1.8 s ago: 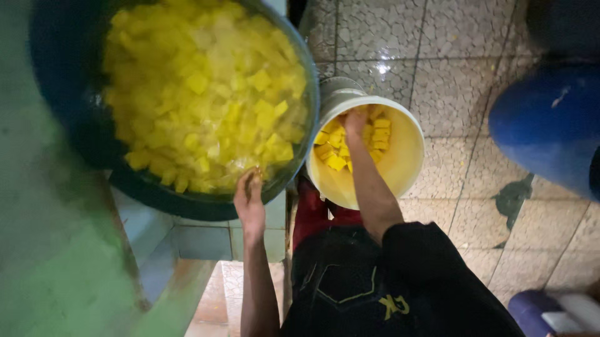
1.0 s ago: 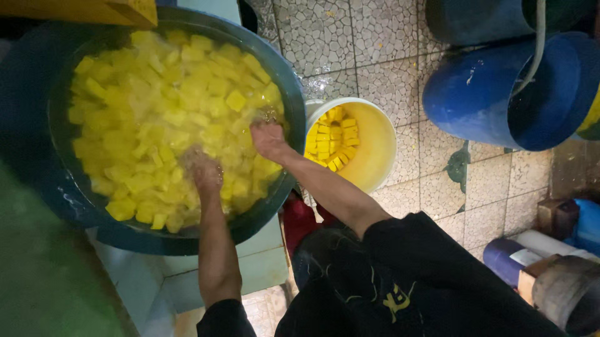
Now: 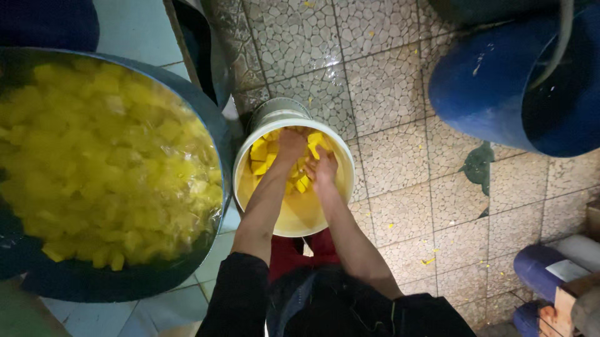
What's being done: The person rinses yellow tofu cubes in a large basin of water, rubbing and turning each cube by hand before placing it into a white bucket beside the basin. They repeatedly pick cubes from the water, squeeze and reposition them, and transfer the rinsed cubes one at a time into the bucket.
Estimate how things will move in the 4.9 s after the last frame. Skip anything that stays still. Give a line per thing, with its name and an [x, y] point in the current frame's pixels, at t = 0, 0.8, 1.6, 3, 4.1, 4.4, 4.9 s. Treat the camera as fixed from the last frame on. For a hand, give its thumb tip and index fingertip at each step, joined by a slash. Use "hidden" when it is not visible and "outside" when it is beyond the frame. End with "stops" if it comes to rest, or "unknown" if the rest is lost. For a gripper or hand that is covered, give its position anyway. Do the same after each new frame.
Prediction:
stack of yellow tofu cubes: hidden [237, 224] [156, 205] [101, 188] [123, 224] [146, 197] [285, 168]
left hand: [311, 131]/[305, 130] [252, 224]/[242, 209] [120, 189]/[137, 178] [63, 183]/[66, 168] [87, 231]/[96, 196] [103, 208]/[123, 168] [231, 201]/[224, 180]
right hand: [314, 135]/[322, 133] [286, 165]/[283, 152] [127, 186]/[127, 166] [51, 156]/[47, 131] [118, 234]/[88, 219] [151, 220]/[149, 157] [270, 164]/[277, 139]

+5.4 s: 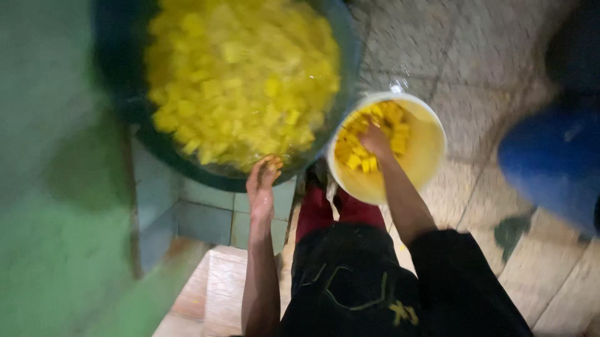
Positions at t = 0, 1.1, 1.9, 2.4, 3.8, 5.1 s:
stack of yellow tofu cubes: hidden [225, 144] [183, 150] [195, 145] [205, 121] hidden
left hand: [271, 164]/[270, 154] [206, 128]/[219, 125] [163, 148]/[165, 132] [178, 144]/[181, 131] [173, 116]/[187, 97] [239, 114]/[245, 106]
right hand: [350, 127]/[362, 103] [208, 128]/[202, 112] [153, 110]/[147, 99] [155, 128]/[154, 112] [223, 100]/[222, 80] [359, 136]/[376, 119]

